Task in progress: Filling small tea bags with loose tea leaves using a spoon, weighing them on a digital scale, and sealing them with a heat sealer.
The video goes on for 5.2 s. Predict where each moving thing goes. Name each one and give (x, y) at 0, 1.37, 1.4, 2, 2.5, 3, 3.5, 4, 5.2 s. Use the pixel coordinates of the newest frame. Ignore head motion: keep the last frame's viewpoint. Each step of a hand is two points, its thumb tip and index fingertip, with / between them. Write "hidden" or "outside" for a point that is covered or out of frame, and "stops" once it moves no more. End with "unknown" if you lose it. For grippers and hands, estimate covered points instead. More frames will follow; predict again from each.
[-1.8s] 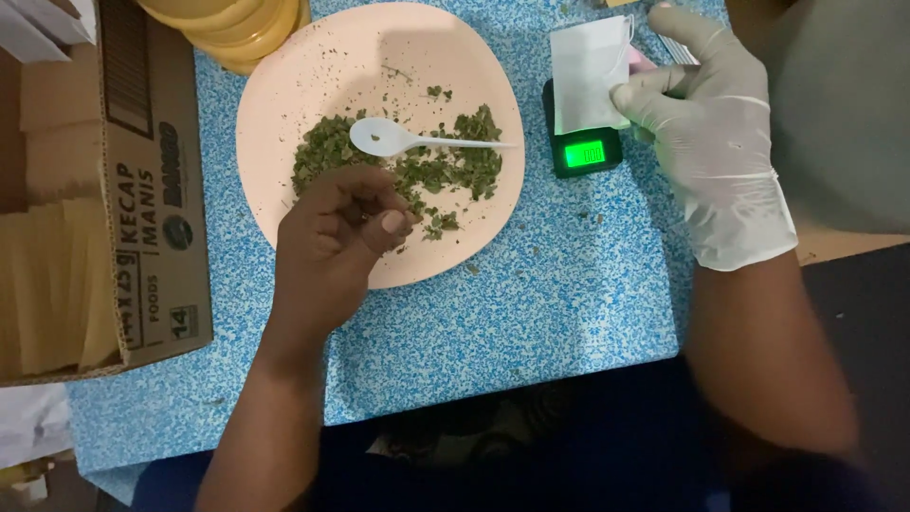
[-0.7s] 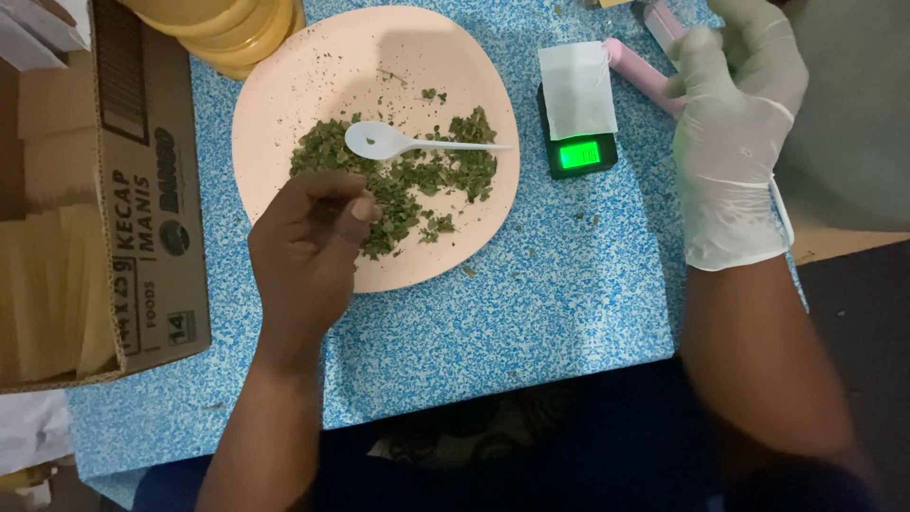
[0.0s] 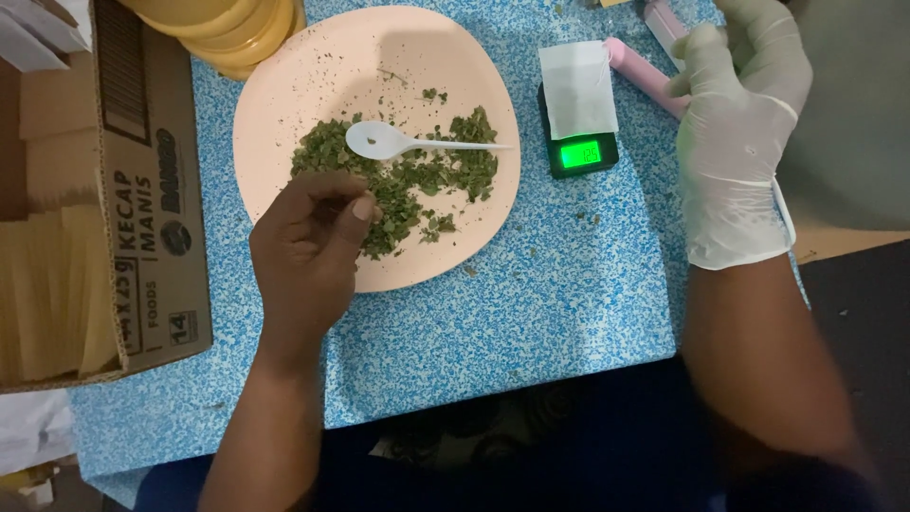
white tea bag: (579, 90) (579, 90) (579, 90) (579, 90) (579, 90) (579, 90) (579, 90) (314, 187) (252, 184)
white plastic spoon: (415, 144) (415, 144) (415, 144) (415, 144) (415, 144) (415, 144) (415, 144) hidden (368, 145)
left hand: (365, 203)/(362, 190) (367, 204)/(365, 191) (367, 203)/(365, 191) (367, 204)/(365, 192) (366, 201)/(365, 191) (362, 200)/(360, 190) (351, 200)/(351, 188) (292, 196)/(278, 152) (206, 177)/(227, 168)
right hand: (695, 40)/outside (696, 36)/outside (691, 36)/outside (674, 27)/outside (647, 15)/outside (592, 50)/(557, 26) (603, 30)/outside (330, 134)/(248, 78) (409, 137)/(414, 132)

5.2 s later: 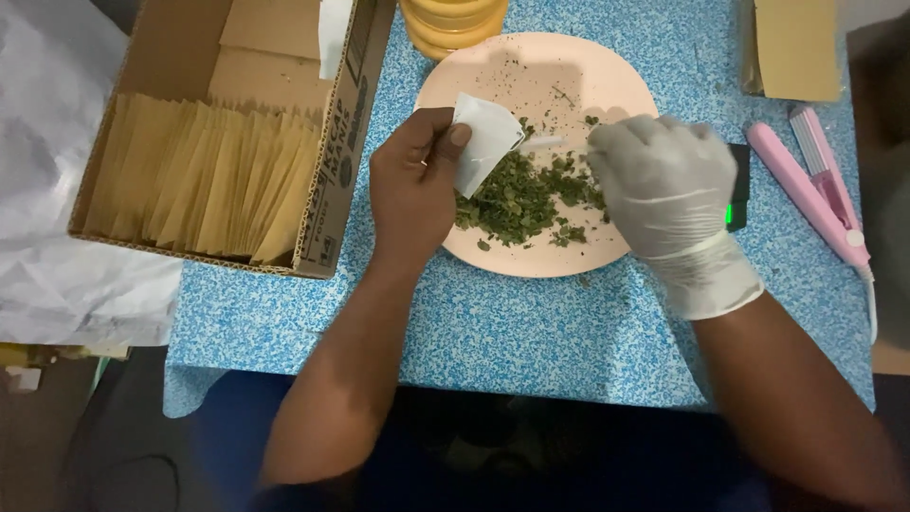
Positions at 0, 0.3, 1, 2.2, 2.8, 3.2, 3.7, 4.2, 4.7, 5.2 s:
white tea bag: (485, 141) (492, 147) (517, 165) (538, 150) (534, 149) (535, 148) (535, 149) (527, 141) (521, 133) (507, 117)
white plastic spoon: (547, 142) (628, 97) (580, 140) (597, 136) (599, 139) (596, 135) (606, 141) (634, 133) (647, 124) (629, 121)
left hand: (450, 123)/(464, 122) (469, 134)/(476, 128) (490, 142)/(500, 126) (505, 169)/(503, 134) (503, 168)/(502, 134) (505, 169)/(502, 129) (504, 169)/(504, 131) (495, 162)/(493, 122) (490, 158)/(482, 122) (478, 146)/(464, 109)
right hand: (595, 146)/(598, 144) (640, 95)/(649, 92) (604, 132)/(609, 143) (611, 130)/(609, 127) (613, 136)/(616, 129) (615, 136)/(616, 121) (625, 139)/(615, 133) (649, 134)/(644, 123) (667, 126)/(659, 107) (647, 104)/(646, 117)

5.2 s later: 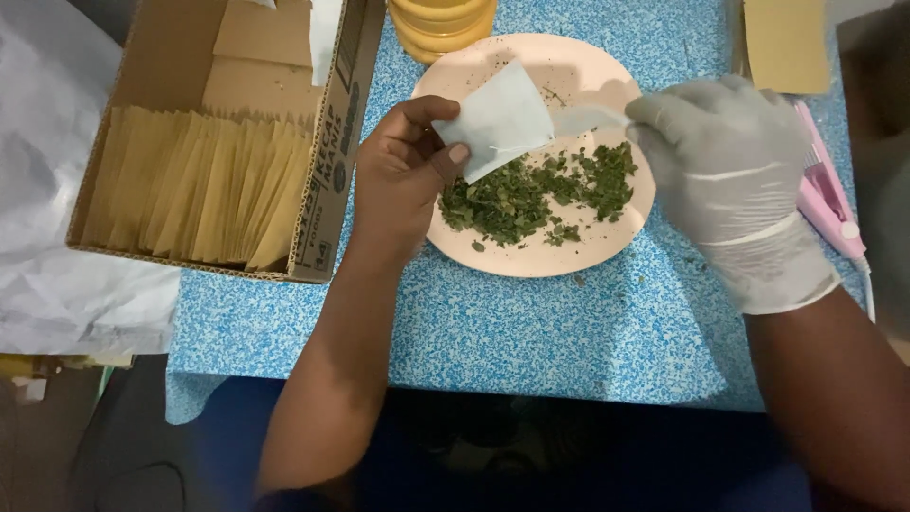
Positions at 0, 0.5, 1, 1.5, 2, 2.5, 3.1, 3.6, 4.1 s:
white tea bag: (495, 121) (483, 113) (461, 111) (499, 128) (503, 134) (504, 137) (502, 142) stops
white plastic spoon: (619, 121) (602, 137) (542, 174) hidden hidden hidden (548, 176) stops
left hand: (467, 150)/(451, 114) (475, 159)/(446, 96) (478, 148)/(462, 90) (497, 160)/(503, 105) (511, 170)/(505, 124) (504, 160)/(498, 125) (509, 166)/(502, 134) (515, 166)/(510, 126) (511, 169)/(504, 134)
right hand: (634, 104)/(633, 117) (606, 135)/(605, 131) (548, 133)/(548, 116) (524, 143)/(532, 126) (530, 156)/(537, 131) (532, 167)/(551, 121) (767, 160)/(755, 118) (761, 161)/(746, 129) (761, 163)/(746, 132)

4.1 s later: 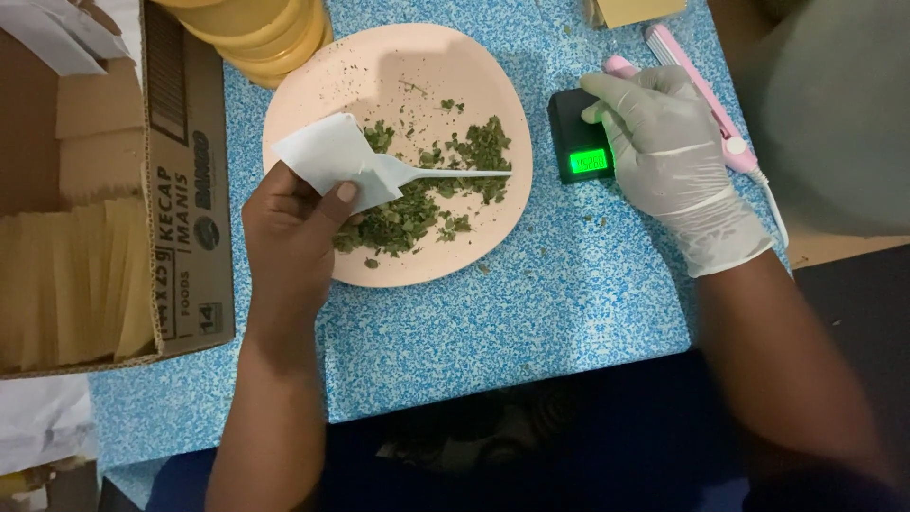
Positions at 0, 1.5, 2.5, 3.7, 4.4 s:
white tea bag: (337, 164) (346, 163) (369, 175) (592, 101) (593, 103)
left hand: (352, 187)/(338, 151) (359, 188)/(350, 167) (388, 204)/(375, 163) (375, 190)/(372, 176) (369, 188)/(367, 176)
right hand: (612, 108)/(587, 82) (652, 154)/(624, 120) (416, 195)/(408, 134) (615, 115)/(638, 51) (691, 78)/(703, 37)

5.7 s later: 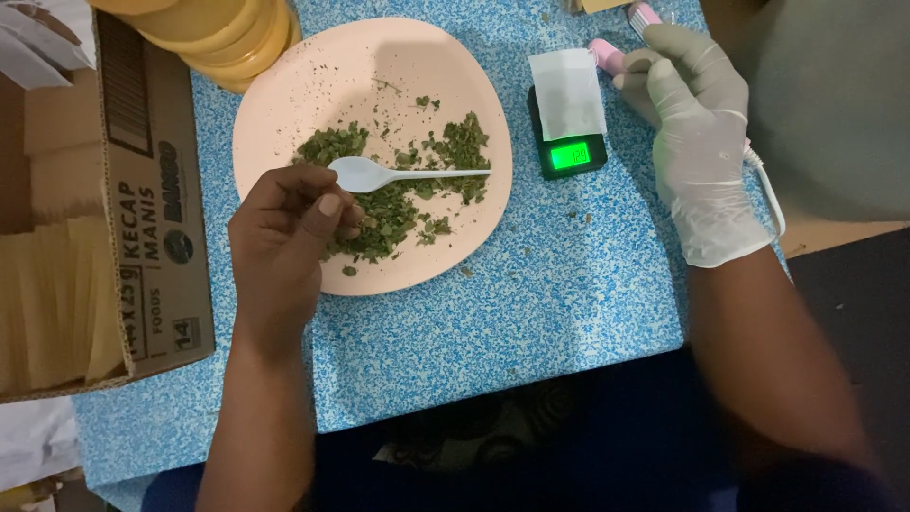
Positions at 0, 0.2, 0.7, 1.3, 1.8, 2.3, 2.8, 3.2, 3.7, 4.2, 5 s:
white tea bag: (569, 94) (569, 94) (569, 94) (569, 94) (569, 94) (569, 94) (569, 94) (565, 100) (416, 134) (291, 193) (298, 185)
pink heat sealer: (636, 68) (636, 68) (636, 68) (636, 68) (636, 68) (636, 68) (636, 68) (636, 68) (636, 68) (636, 68) (664, 84)
left hand: (332, 197)/(334, 182) (332, 195)/(332, 179) (333, 196)/(334, 180) (332, 197)/(332, 181) (332, 196)/(332, 180) (332, 194)/(332, 179) (320, 195)/(319, 179) (316, 197)/(314, 181) (330, 211)/(321, 175) (287, 197)/(288, 156) (296, 187)/(301, 179)
right hand: (654, 64)/(643, 35) (647, 65)/(639, 33) (658, 60)/(649, 32) (659, 62)/(646, 28) (658, 59)/(650, 30) (658, 60)/(653, 28) (570, 42)/(547, 19) (581, 48)/(538, 23) (455, 86)/(393, 51) (284, 141)/(193, 86) (650, 113)/(665, 58)

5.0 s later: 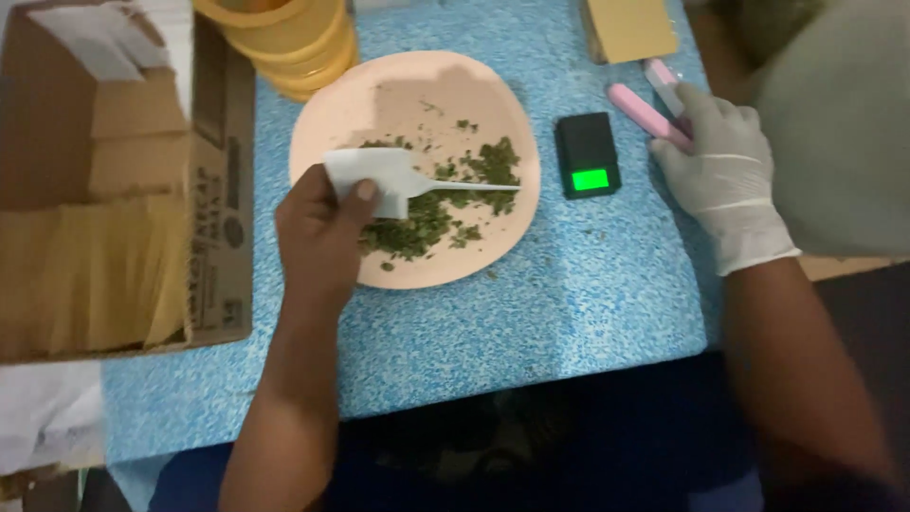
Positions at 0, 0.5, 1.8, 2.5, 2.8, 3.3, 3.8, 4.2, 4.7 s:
white tea bag: (370, 181) (373, 183) (373, 200) (374, 188) stops
pink heat sealer: (675, 125) (645, 113) (402, 166) (403, 163) (392, 167) stops
left hand: (368, 182)/(369, 177) (370, 184)/(370, 182) (370, 189)/(376, 172) (373, 190)/(368, 167) (357, 183)/(345, 157) (359, 184)/(353, 164) stops
right hand: (661, 149)/(674, 105) (645, 141)/(644, 59) (435, 194)/(420, 137) (433, 175)/(423, 137) (422, 173)/(414, 141) (414, 180)/(414, 143) stops

